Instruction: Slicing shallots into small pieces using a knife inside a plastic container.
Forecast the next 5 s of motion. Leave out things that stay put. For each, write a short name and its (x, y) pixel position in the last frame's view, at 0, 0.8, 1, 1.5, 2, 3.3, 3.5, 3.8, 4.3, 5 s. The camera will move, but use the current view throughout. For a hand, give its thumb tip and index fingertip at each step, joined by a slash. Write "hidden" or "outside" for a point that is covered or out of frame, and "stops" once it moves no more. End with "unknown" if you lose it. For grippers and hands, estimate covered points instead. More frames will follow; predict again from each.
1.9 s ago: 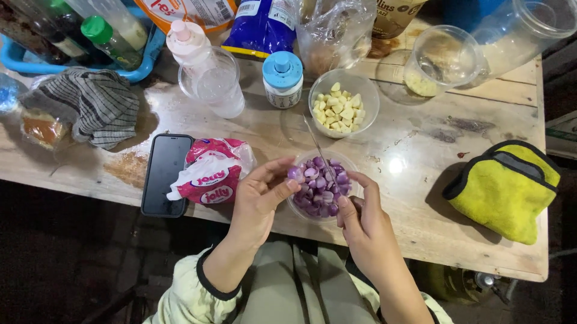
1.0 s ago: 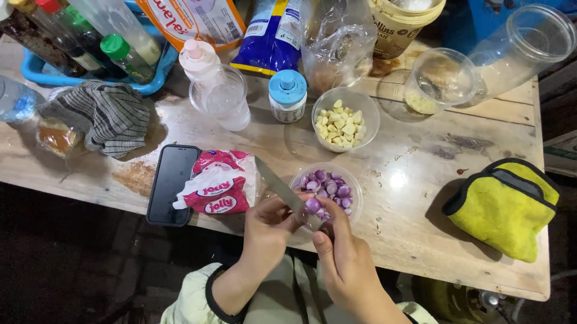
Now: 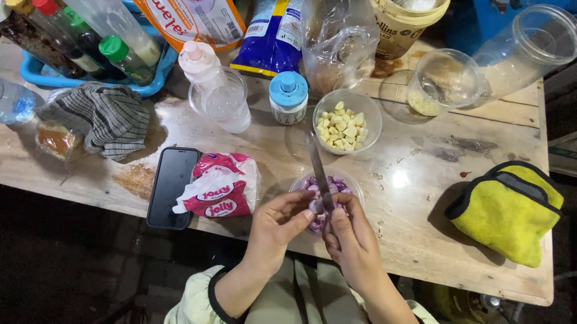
kitchen knife: (325, 190) (332, 194) (313, 199) (306, 203) (306, 205) (305, 198) (298, 193) (305, 199) (328, 196) (354, 205)
peeled purple shallot: (316, 207) (304, 200) (314, 199) (313, 202) (315, 202) (321, 214) (316, 214) (315, 215) (324, 215) hidden
left hand: (313, 214)/(312, 194) (299, 209)/(300, 191) (307, 208)/(307, 192) (309, 211)/(306, 201) (312, 211)/(312, 194) (313, 220)/(310, 216) (299, 221)/(294, 212) (297, 216)/(296, 212) (307, 219)/(305, 206) (309, 238)/(275, 170)
right hand: (337, 211)/(324, 207) (345, 214)/(349, 179) (328, 232)/(326, 194) (322, 232)/(321, 196) (323, 234)/(326, 195) (318, 228)/(329, 204) (316, 229)/(329, 204) (324, 230)/(330, 209) (343, 222)/(343, 209) (370, 228)/(378, 178)

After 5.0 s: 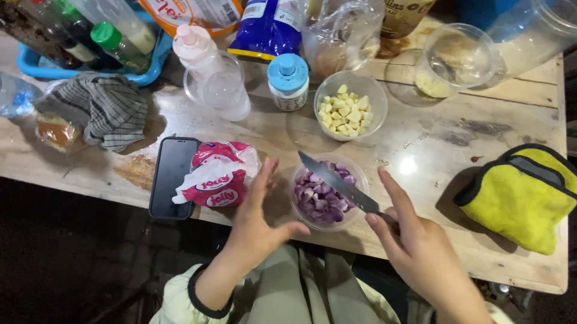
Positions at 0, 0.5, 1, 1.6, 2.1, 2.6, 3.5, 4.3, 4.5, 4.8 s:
kitchen knife: (356, 197) (372, 220) (365, 215) (368, 219) (376, 217) (387, 223) (410, 205) (372, 209) (376, 209) (379, 204)
left hand: (310, 232)/(273, 162) (335, 232)/(282, 176) (335, 234)/(288, 177) (333, 237)/(286, 176) (331, 235)/(283, 176) (327, 235)/(281, 173) (313, 190)/(315, 185) (303, 201)/(298, 202) (297, 194)/(298, 198) (303, 194)/(304, 193)
right hand: (372, 221)/(381, 169) (403, 247)/(392, 181) (370, 233)/(372, 168) (377, 236)/(390, 165) (389, 236)/(404, 165) (403, 250)/(423, 174) (417, 229)/(463, 167) (379, 235)/(416, 187) (383, 232)/(417, 187) (389, 231)/(412, 188)

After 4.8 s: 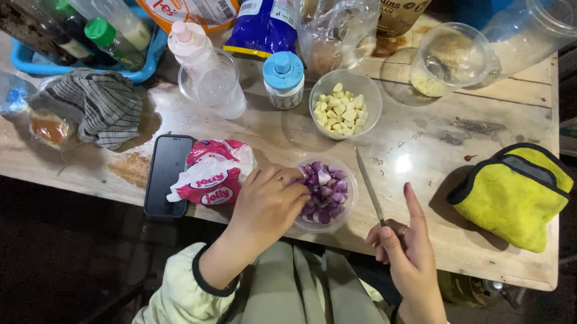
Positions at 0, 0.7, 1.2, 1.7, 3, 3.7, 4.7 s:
kitchen knife: (375, 202) (352, 204) (302, 198) (296, 202) (299, 194) (305, 187) (319, 189)
peeled purple shallot: hidden (318, 204) (314, 210) (307, 200) (309, 210) (308, 210) (294, 197)
left hand: (300, 192)/(301, 191) (318, 213)/(317, 192) (309, 211)/(305, 180) (303, 208)/(306, 192) (299, 207)/(300, 193) (308, 221)/(302, 200) (298, 206)/(292, 177)
right hand: (385, 228)/(408, 186) (362, 231)/(366, 190) (322, 231)/(326, 191) (314, 233)/(316, 193) (313, 224)/(317, 197) (320, 221)/(318, 201) (331, 218)/(336, 206)

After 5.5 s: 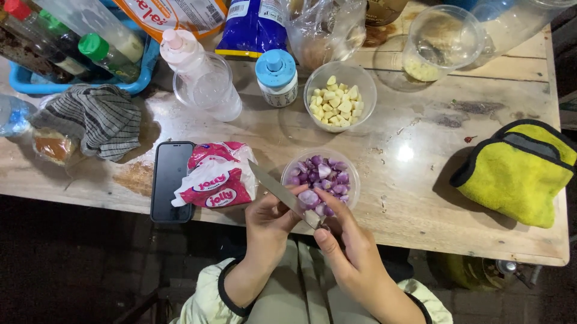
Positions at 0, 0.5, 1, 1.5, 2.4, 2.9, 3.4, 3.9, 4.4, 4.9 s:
kitchen knife: (295, 203) (297, 195) (303, 189) (322, 167) (310, 193) (294, 190) (294, 192) (293, 182) (317, 177) (313, 181)
peeled purple shallot: (308, 198) (313, 202) (317, 201) (290, 201) (296, 191) (305, 191) (306, 192) (308, 195) (306, 192) (312, 197)
left hand: (305, 207)/(302, 192) (309, 211)/(306, 205) (310, 211)/(303, 199) (291, 208)/(288, 188) (290, 195)/(291, 182) (297, 197)/(300, 184) (298, 200)/(298, 208) (300, 203)/(299, 201) (297, 193)/(300, 183) (304, 201)/(301, 188)
right hand: (319, 232)/(317, 193) (317, 224)/(320, 194) (320, 215)/(322, 196) (332, 198)/(338, 181) (326, 215)/(323, 176) (315, 218)/(313, 185) (314, 219)/(317, 186) (310, 212)/(318, 186) (330, 198)/(314, 192) (332, 203)/(321, 195)

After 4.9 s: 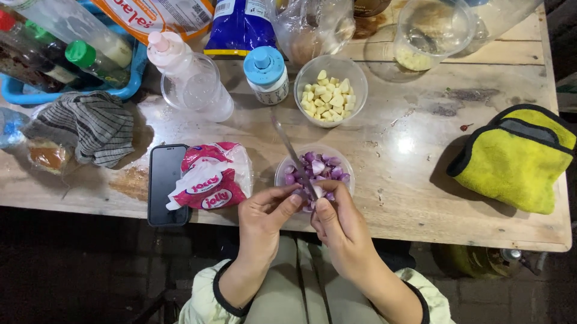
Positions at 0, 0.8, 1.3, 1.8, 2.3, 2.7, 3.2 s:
kitchen knife: (305, 178) (341, 181) (330, 190) (344, 195) (332, 191) (365, 178) (372, 160)
left hand: (298, 198)/(295, 186) (294, 221)/(254, 154) (244, 223)/(244, 161) (234, 216)/(250, 162) (241, 206)/(252, 164) (294, 226)/(248, 159) (318, 225)/(255, 161)
right hand: (324, 199)/(314, 192) (363, 200)/(368, 148) (379, 215)/(339, 157) (368, 217)/(353, 152) (349, 210)/(338, 150) (386, 203)/(379, 132) (404, 156)/(323, 133)

